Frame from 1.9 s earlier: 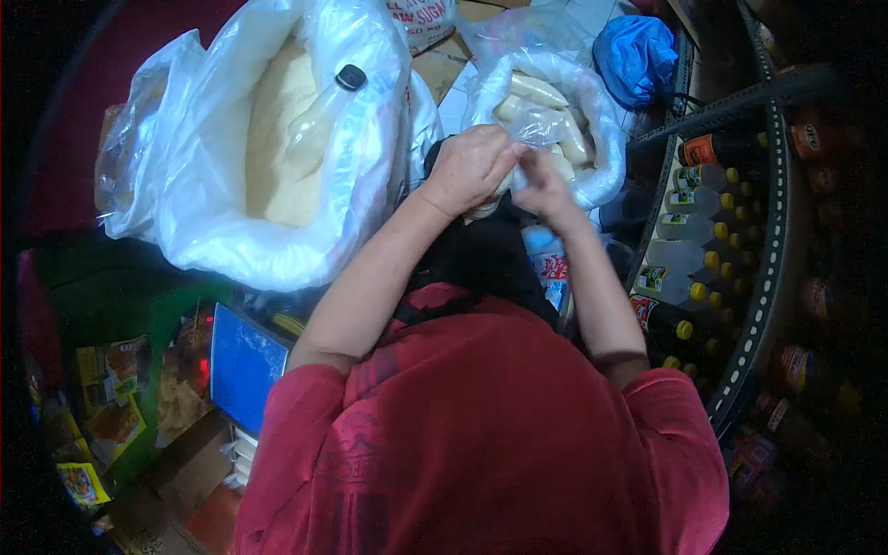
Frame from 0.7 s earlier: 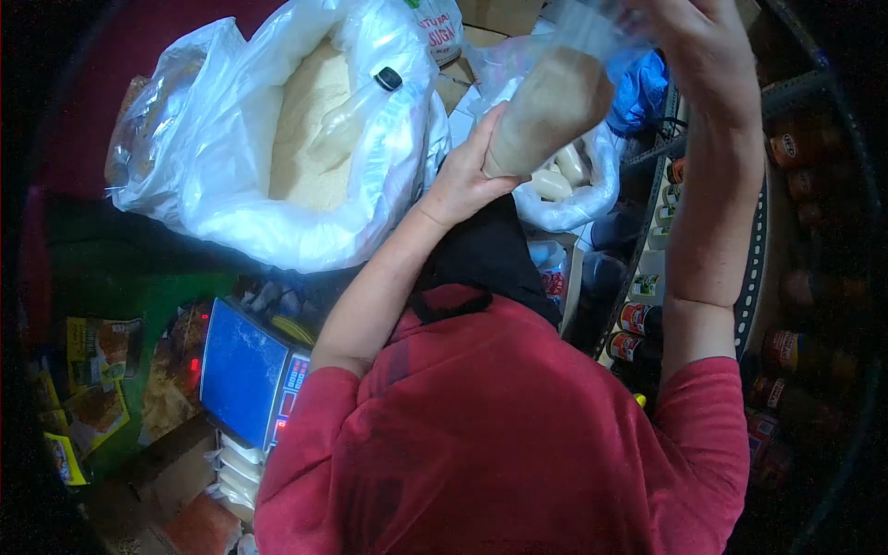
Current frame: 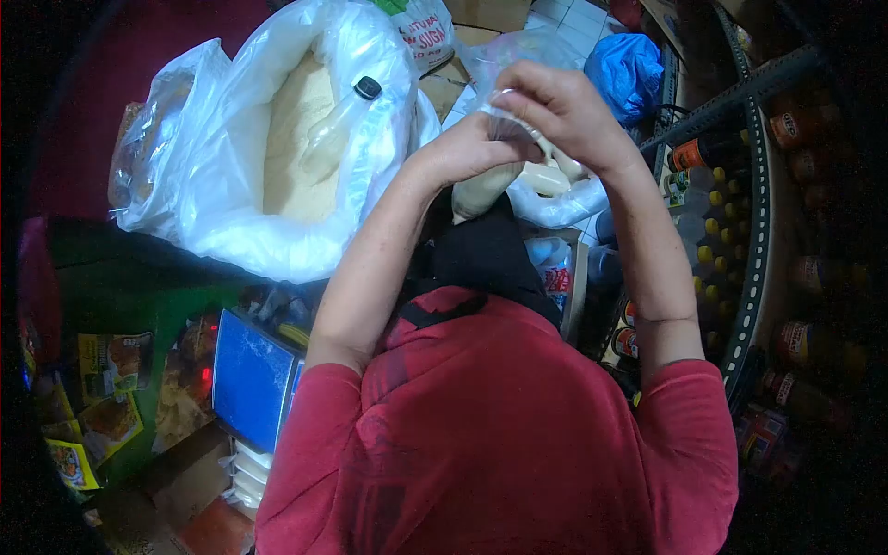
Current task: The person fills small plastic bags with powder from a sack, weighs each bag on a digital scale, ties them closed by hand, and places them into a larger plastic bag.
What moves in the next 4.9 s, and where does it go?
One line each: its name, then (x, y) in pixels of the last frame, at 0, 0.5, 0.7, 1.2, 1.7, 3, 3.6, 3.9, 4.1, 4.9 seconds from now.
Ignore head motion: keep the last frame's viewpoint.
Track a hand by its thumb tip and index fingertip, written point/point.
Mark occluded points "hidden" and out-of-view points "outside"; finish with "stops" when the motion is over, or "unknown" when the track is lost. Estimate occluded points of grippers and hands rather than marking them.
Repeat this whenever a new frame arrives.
small clear plastic bag of sugar: (486, 178) (487, 188) (485, 188) (488, 171) (493, 167) (491, 147) (498, 166) (456, 135) (450, 137) (489, 148)
left hand: (530, 161)/(537, 148) (516, 167)/(515, 153) (519, 173)/(520, 143) (511, 146)/(518, 150) (520, 143)/(519, 141) (500, 124)/(494, 125) (501, 106)/(502, 137) (357, 54)/(381, 78) (356, 56)/(382, 83) (483, 83)/(485, 107)
right hand: (501, 103)/(502, 94) (508, 123)/(501, 113) (485, 127)/(480, 124) (527, 99)/(515, 100) (513, 83)/(502, 82) (515, 56)/(507, 55) outside/(483, 1) (578, 90)/(510, 82) (538, 131)/(485, 127) (519, 134)/(489, 146)

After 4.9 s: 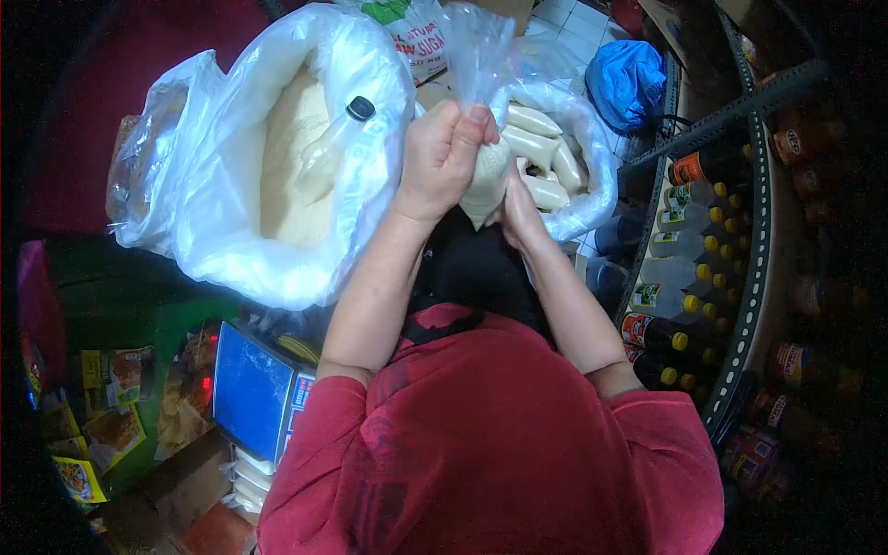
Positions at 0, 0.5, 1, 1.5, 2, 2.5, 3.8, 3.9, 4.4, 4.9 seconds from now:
small clear plastic bag of sugar: (486, 173) (474, 199) (472, 199) (473, 207) (488, 196) (487, 186) (456, 211) (451, 206) (480, 200) (654, 245)
left hand: (479, 113)/(481, 136) (492, 179)/(491, 168) (500, 175)/(502, 160) (507, 182)/(510, 168) (500, 175)/(500, 173) (445, 130)/(469, 155) (515, 249)/(513, 239) (510, 242)/(507, 231) (501, 206)/(498, 189) (603, 191)/(599, 171)
right hand: (517, 156)/(486, 165) (487, 148)/(479, 146) (470, 143)/(472, 141) (484, 135)/(471, 130) (538, 116)/(534, 112) (577, 163)/(513, 154) (522, 235)/(504, 284) (519, 255)/(508, 281) (564, 189)/(566, 183) (555, 152)/(557, 107)

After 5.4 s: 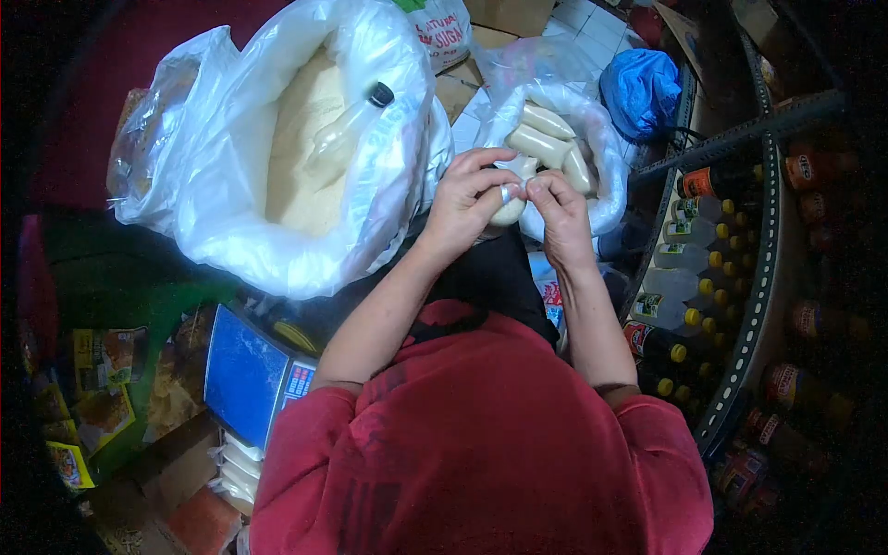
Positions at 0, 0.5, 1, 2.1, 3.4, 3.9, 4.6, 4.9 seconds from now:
small clear plastic bag of sugar: (505, 205) (485, 184) (505, 201) (512, 208) (515, 205) (524, 172) (587, 131) (577, 121)
left hand: (508, 188)/(512, 182) (469, 168)/(478, 162) (510, 192)/(512, 186) (519, 188)/(520, 195) (514, 210)/(514, 201) (495, 178)/(501, 162) (524, 227)/(517, 219) (526, 228)/(519, 216)
right hand: (523, 191)/(520, 190) (482, 195)/(485, 181) (527, 195)/(535, 187) (531, 213)/(538, 200) (541, 172)/(536, 202) (507, 200)/(535, 150) (576, 146)/(593, 139) (581, 135)/(592, 120)

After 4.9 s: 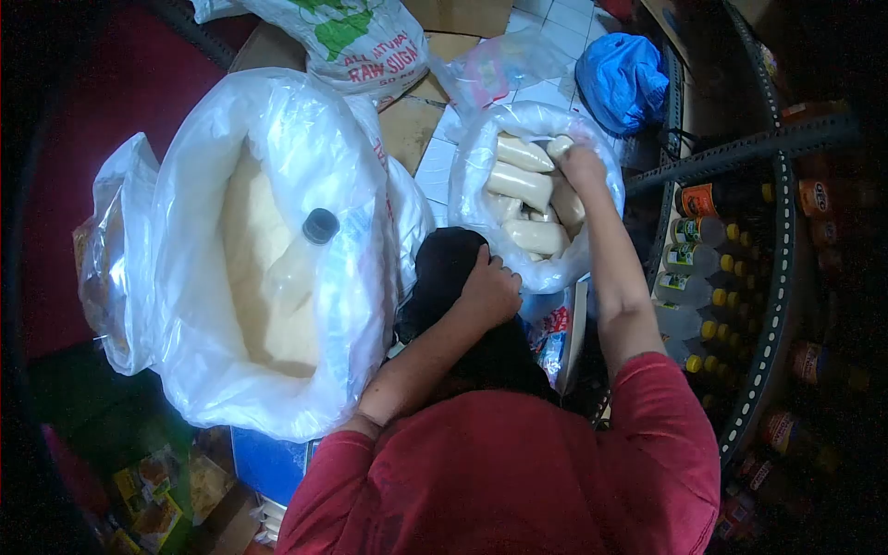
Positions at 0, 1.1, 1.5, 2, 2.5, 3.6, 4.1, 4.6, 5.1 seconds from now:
small clear plastic bag: hidden hidden hidden (92, 302) (81, 321) (87, 199) (102, 427) outside (450, 422)
left hand: (516, 300)/(507, 286) (528, 326)/(535, 300) outside (271, 526)/(261, 509) (168, 498)/(161, 458) (80, 315)/(83, 325) (101, 447)/(101, 408) outside (440, 429)/(432, 441)
right hand: (566, 167)/(577, 144) (573, 82)/(586, 71) (117, 279)/(73, 227) (84, 286)/(78, 261) (50, 289)/(45, 275) unknown

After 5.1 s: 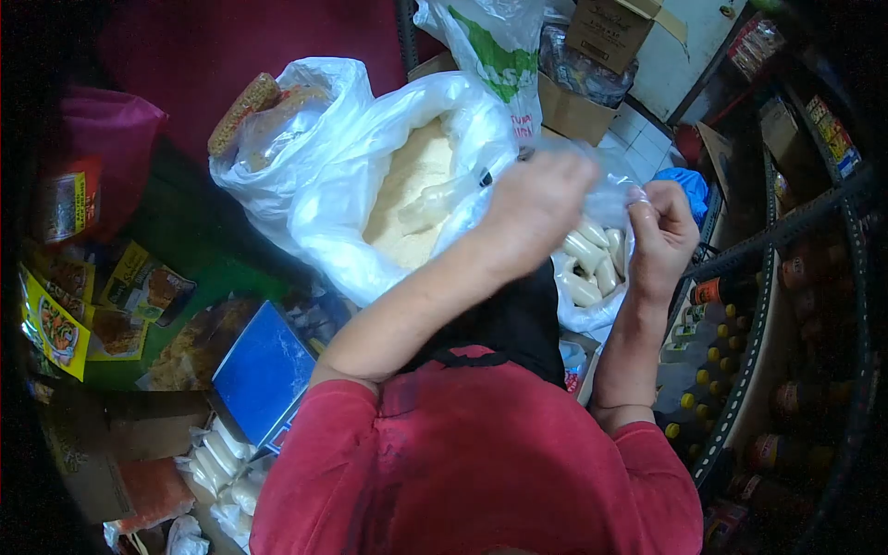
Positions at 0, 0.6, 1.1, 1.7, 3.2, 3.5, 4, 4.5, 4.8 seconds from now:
small clear plastic bag: (597, 178) (479, 307) (374, 329) (355, 315) (346, 287) (328, 297) (314, 274) (311, 262) (334, 268)
cut plastic bottle scoop with black cap: (444, 198) (444, 198) (446, 188) (424, 185) (354, 192) (306, 181) (445, 203) (396, 228) (407, 202)
left hand: (575, 213)/(586, 189) (453, 342)/(470, 331) (350, 337)/(364, 315) (324, 325)/(346, 298) (342, 220)/(355, 190) (308, 220)/(320, 189) (286, 262)/(300, 215) (296, 255)/(314, 208) (324, 236)/(342, 199)
right hand: (626, 202)/(643, 220) (511, 297)/(505, 273) (455, 196)/(452, 171) (422, 195)/(429, 177) (350, 175)/(355, 157) (299, 166)/(302, 144) (451, 196)/(445, 190) (384, 243)/(388, 226) (419, 206)/(418, 183)

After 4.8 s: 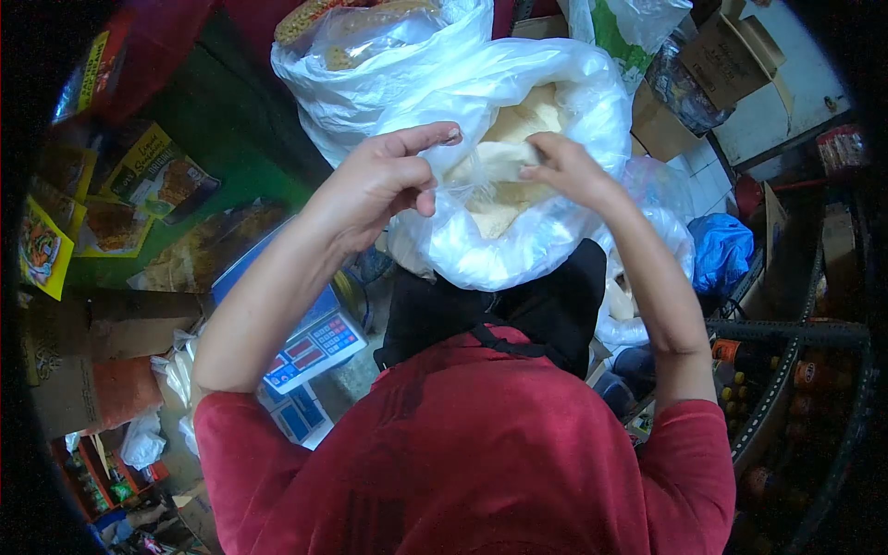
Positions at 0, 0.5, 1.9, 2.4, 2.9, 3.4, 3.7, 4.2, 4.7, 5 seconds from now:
small clear plastic bag: (423, 222) (419, 237) (427, 238) (424, 242) (416, 257) (393, 259) (378, 235) (382, 216) (405, 234) (404, 252)
cut plastic bottle scoop with black cap: (502, 161) (514, 144) (495, 175) (489, 165) (466, 160) (363, 158) (523, 97) (485, 176) (493, 163) (530, 123)
left hand: (428, 180)/(455, 139) (469, 162)/(487, 141) (437, 154)/(437, 157) (424, 167)/(436, 150) (426, 189)/(428, 148) (360, 191)/(372, 157) (338, 192)/(343, 146) (345, 197)/(357, 142) (417, 183)/(436, 140) (442, 166)/(454, 137)
right hand: (523, 174)/(525, 146) (550, 152)/(549, 123) (519, 187)/(518, 159) (522, 177)/(525, 152) (497, 154)/(491, 115) (396, 142)/(390, 80) (561, 108)/(533, 64) (497, 185)/(486, 161) (520, 174)/(513, 143) (565, 144)/(559, 110)

